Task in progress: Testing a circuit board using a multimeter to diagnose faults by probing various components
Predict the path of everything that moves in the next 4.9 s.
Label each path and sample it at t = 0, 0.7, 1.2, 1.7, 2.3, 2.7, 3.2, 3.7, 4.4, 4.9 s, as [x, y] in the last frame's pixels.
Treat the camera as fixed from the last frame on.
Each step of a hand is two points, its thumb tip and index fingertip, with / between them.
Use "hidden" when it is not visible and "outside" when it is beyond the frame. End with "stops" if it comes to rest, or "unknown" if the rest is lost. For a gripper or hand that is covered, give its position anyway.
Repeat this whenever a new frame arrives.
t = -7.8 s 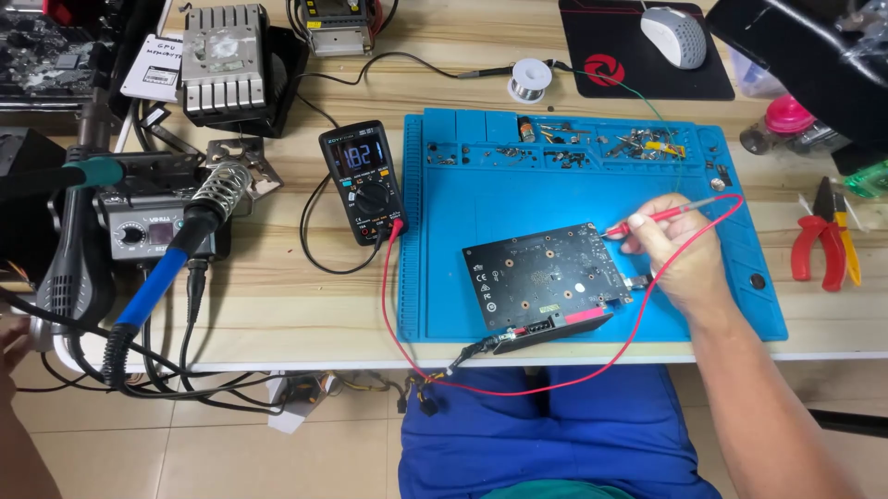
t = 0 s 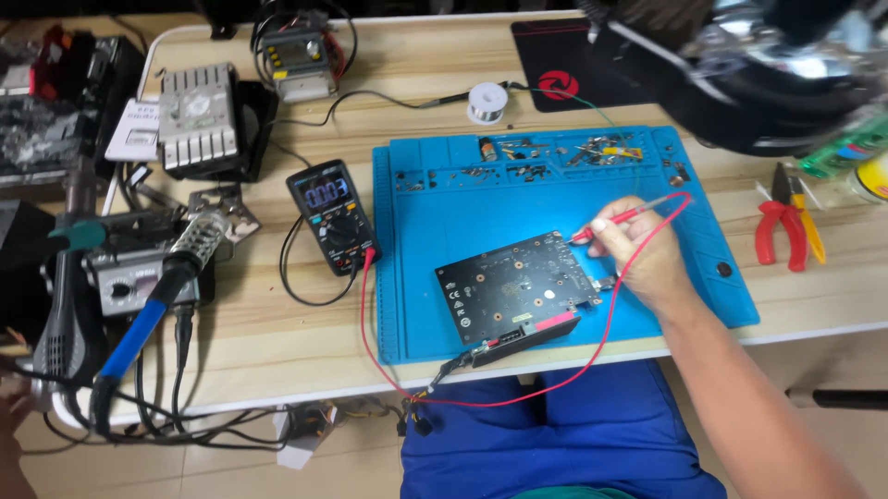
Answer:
right hand: [592, 218]/[597, 222] [590, 232]/[593, 238] [603, 233]/[596, 238] [593, 236]/[592, 241] [593, 236]/[590, 242] [593, 237]/[590, 241] [595, 233]/[590, 240] [596, 231]/[591, 238] [594, 234]/[592, 241] [617, 237]/[587, 221]

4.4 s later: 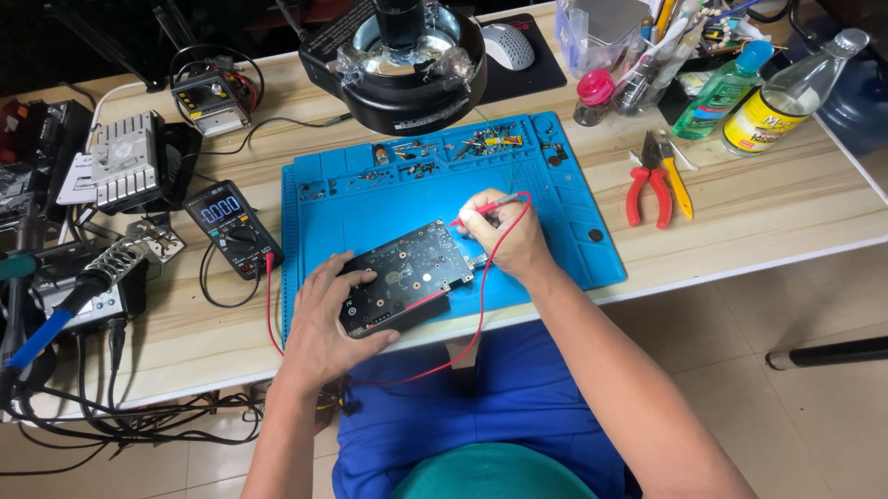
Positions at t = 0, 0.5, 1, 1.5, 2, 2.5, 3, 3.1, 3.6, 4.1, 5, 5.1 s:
left hand: [400, 339]/[373, 276] [398, 340]/[372, 278] [397, 341]/[372, 278] [395, 342]/[371, 279] [395, 341]/[371, 279] [396, 340]/[371, 281] [396, 341]/[371, 282] [396, 342]/[371, 282] [396, 347]/[372, 285] [396, 347]/[372, 286] [399, 346]/[368, 295] [399, 347]/[368, 296]
right hand: [461, 212]/[460, 218] [473, 211]/[452, 201] [469, 214]/[450, 215] [466, 218]/[450, 220] [466, 221]/[449, 222] [470, 215]/[451, 216] [464, 217]/[451, 217] [460, 221]/[451, 220] [467, 214]/[466, 222] stops

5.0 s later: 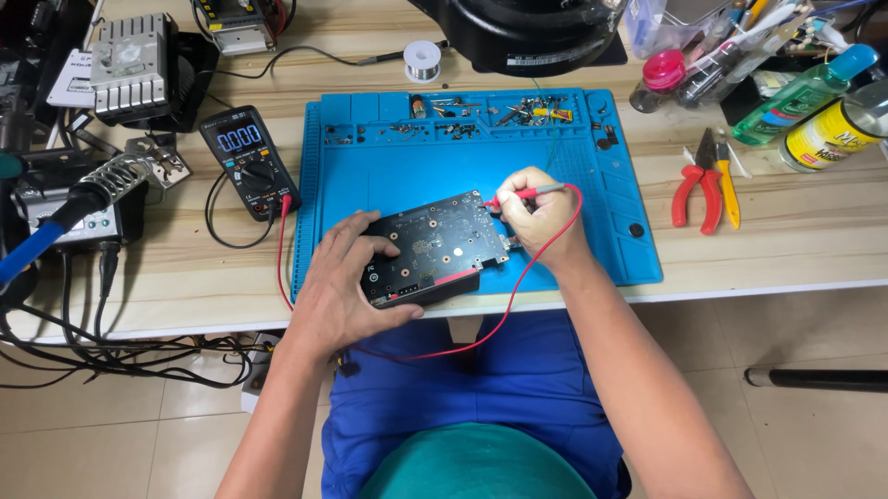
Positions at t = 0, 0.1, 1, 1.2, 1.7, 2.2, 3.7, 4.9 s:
red multimeter probe: [524, 193] [524, 194] [528, 192] [528, 191] [528, 192] [527, 191] [513, 167] [531, 166]
right hand: [500, 192]/[500, 200] [502, 190]/[501, 199] [503, 188]/[503, 197] [503, 187]/[502, 196] [501, 188]/[500, 197] [499, 186]/[500, 196] [496, 172]/[486, 167] [506, 167]/[501, 179]

